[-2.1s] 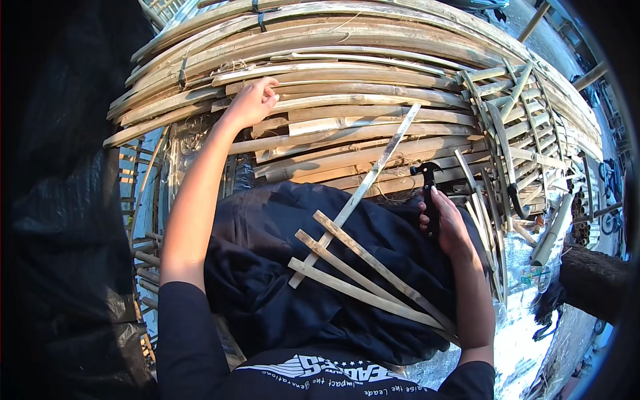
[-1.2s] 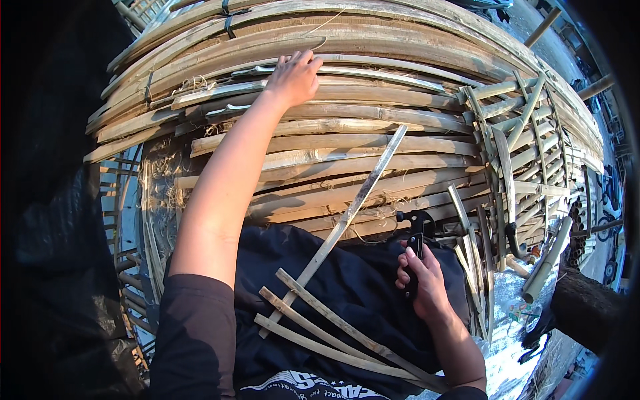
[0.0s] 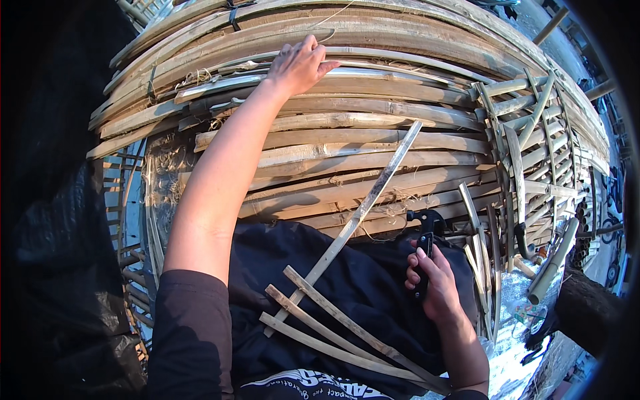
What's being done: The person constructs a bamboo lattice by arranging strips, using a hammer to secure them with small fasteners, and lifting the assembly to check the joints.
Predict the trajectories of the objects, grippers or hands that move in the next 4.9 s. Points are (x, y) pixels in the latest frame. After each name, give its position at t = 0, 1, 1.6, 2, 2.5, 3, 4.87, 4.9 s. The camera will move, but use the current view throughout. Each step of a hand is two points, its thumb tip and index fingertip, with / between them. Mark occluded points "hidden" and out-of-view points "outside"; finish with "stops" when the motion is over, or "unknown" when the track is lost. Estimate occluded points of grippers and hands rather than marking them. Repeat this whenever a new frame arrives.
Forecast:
wide bamboo strip: (325, 66) (267, 254) (318, 283) (311, 277) (303, 283) (313, 278) (336, 295) (317, 281)
left hand: (337, 65)/(316, 59) (248, 272)/(214, 264) (339, 295)/(304, 279) (316, 286)/(284, 274) (338, 291)/(308, 279) (344, 288)/(320, 273) (282, 263)/(393, 292) (261, 252)/(366, 279)
right hand: (419, 250)/(416, 244) (413, 241)/(416, 243) (417, 236)/(418, 237) (416, 242)/(415, 239) (425, 235)/(415, 235) (423, 242)/(420, 235) stops

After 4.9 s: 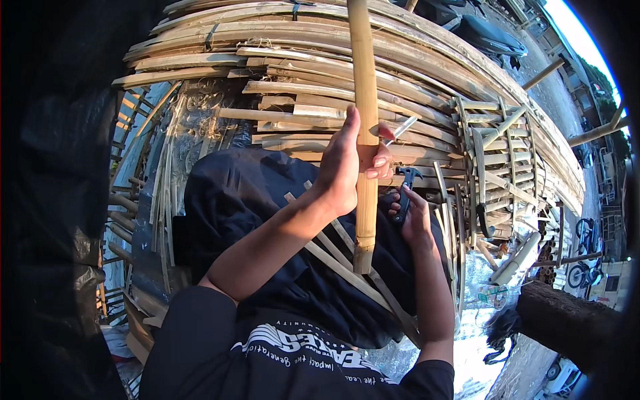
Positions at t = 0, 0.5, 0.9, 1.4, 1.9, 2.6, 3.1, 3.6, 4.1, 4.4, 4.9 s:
black claw hammer: (405, 193) (407, 192) (408, 192) (458, 217) (397, 238) (389, 243) (390, 245) (389, 249) (391, 244) (391, 242) (395, 239)
partial bamboo lattice: (343, 238) (343, 238) (343, 238) (343, 238) (343, 238) (343, 238) (343, 238) (331, 215) (333, 219) stops
wide bamboo strip: (367, 130) (342, 163) (342, 174) (378, 234) (388, 231) (388, 231) (387, 230) (381, 226) (384, 220) stops
left hand: (346, 105)/(391, 136) (334, 162)/(363, 182) (328, 175)/(361, 193) (395, 246)/(396, 242) (413, 295)/(409, 281) (313, 197)/(311, 185) (329, 168)/(324, 166) (338, 156)/(347, 174) (345, 172)/(347, 179) (343, 177)/(340, 180) (345, 175)/(342, 182)
right hand: (405, 188)/(402, 189) (407, 189)/(402, 189) (406, 189)/(404, 191) (445, 210)/(447, 214) (383, 252)/(391, 211) (391, 249)/(383, 213) (390, 250)/(383, 215) (392, 257)/(383, 216) (403, 251)/(386, 210) stops

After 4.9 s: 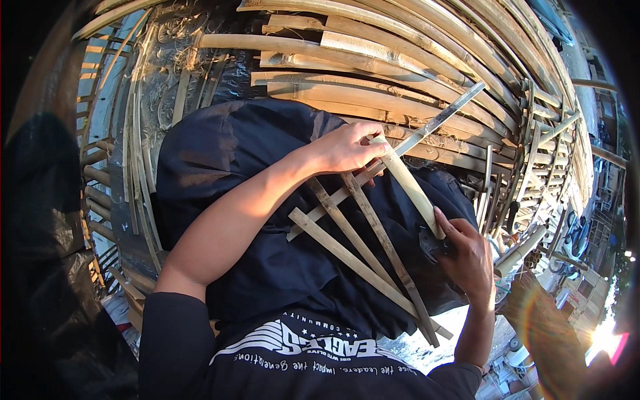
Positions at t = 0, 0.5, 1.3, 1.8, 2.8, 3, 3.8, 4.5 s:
black claw hammer: (436, 246) (456, 228) (431, 232) (435, 232) (445, 227) (455, 223) stops
partial bamboo lattice: (366, 215) (365, 215) (362, 214) (364, 212) (364, 216) (361, 218) (348, 217) (354, 214)
wide bamboo strip: (432, 218) (428, 222) (421, 212) (423, 211) (434, 205) (434, 203) stops
left hand: (389, 149)/(382, 156) (393, 150)/(385, 153) (391, 116)/(388, 150) (392, 111)/(392, 144) (387, 106)/(393, 141) (394, 105)/(402, 141) (396, 101)/(394, 127) (404, 102)/(397, 124)
right hand: (436, 253)/(435, 210) (440, 245)/(448, 215) (427, 241)/(430, 206) (435, 240)/(429, 207) (446, 237)/(438, 201) (444, 228)/(442, 206) stops

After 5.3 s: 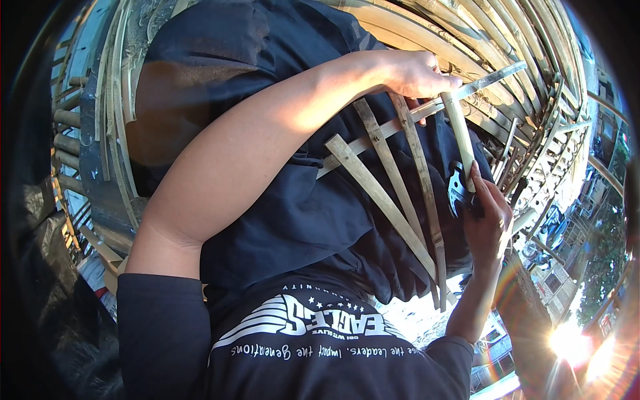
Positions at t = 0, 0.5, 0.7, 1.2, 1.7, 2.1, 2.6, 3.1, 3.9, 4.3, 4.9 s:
black claw hammer: (464, 195) (459, 192) (469, 194) (491, 167) (496, 162) (474, 153) (498, 176) (462, 154) (496, 183) (531, 204) (481, 167)
wide bamboo strip: (470, 170) (468, 171) (470, 171) (468, 172) (469, 174) (463, 174) (471, 179) stops
left hand: (465, 85)/(437, 101) (450, 88)/(438, 96) (449, 89)/(432, 96) (451, 91)/(432, 97) (446, 88)/(430, 97) (443, 91)/(428, 98) (444, 86)/(431, 95) (435, 92)/(422, 98) stops
right hand: (474, 199)/(474, 162) (472, 198)/(474, 162) (470, 202)/(478, 165) (479, 170)/(497, 151) (475, 170)/(498, 146) (464, 173)/(488, 146) (471, 177)/(513, 158) (453, 177)/(482, 146) (467, 180)/(504, 166) (504, 213)/(537, 203) (464, 177)/(499, 153)

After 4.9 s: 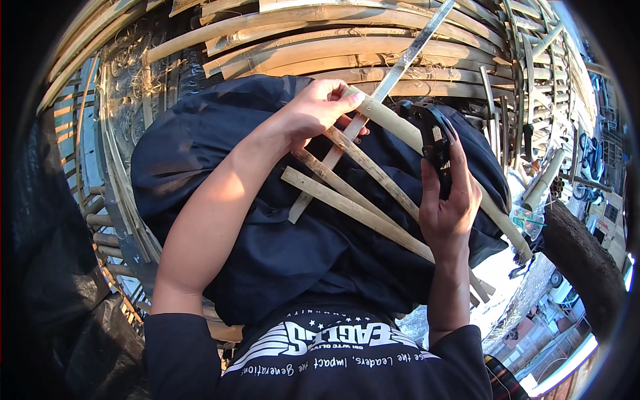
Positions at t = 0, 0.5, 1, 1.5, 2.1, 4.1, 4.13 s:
black claw hammer: (437, 145) (436, 145) (464, 160) (473, 109) (452, 17) (414, 15) (415, 15)
partial bamboo lattice: (365, 168) (364, 166) (375, 164) (394, 121) (385, 41) (374, 55) (373, 55)
wide bamboo strip: (447, 162) (445, 162) (456, 160) (478, 116) (458, 26) (431, 31) (431, 31)
left hand: (366, 93)/(362, 106) (366, 92)/(362, 102) (384, 103)/(374, 87) (409, 50)/(403, 40) outside outside outside
right hand: (427, 163)/(448, 120) (430, 162)/(446, 133) (438, 167)/(471, 158) (467, 127)/(492, 119) (445, 28)/(467, 19) (412, 29)/(433, 21) (412, 29)/(433, 21)

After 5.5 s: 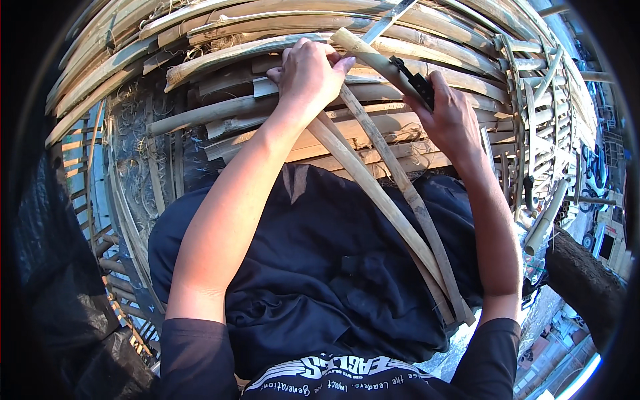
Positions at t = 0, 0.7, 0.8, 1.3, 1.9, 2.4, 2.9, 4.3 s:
black claw hammer: (416, 84) (429, 51) (429, 38) (406, 37) (405, 34) (407, 41) (412, 44) (376, 67)
partial bamboo lattice: (372, 135) (371, 135) (369, 134) (372, 136) (377, 139) (354, 130) stops
left hand: (348, 61)/(330, 59) (349, 63)/(330, 60) (349, 62)/(332, 60) (350, 64)/(333, 63) (354, 63)/(333, 57) (287, 119)/(259, 122) (369, 234)/(395, 144) (358, 179)/(359, 166)
right hand: (407, 98)/(428, 88) (413, 67)/(428, 58) (408, 58)/(426, 43) (396, 53)/(408, 37) (394, 50)/(407, 34) (399, 54)/(412, 41) (402, 57)/(409, 45) (370, 81)/(381, 55)

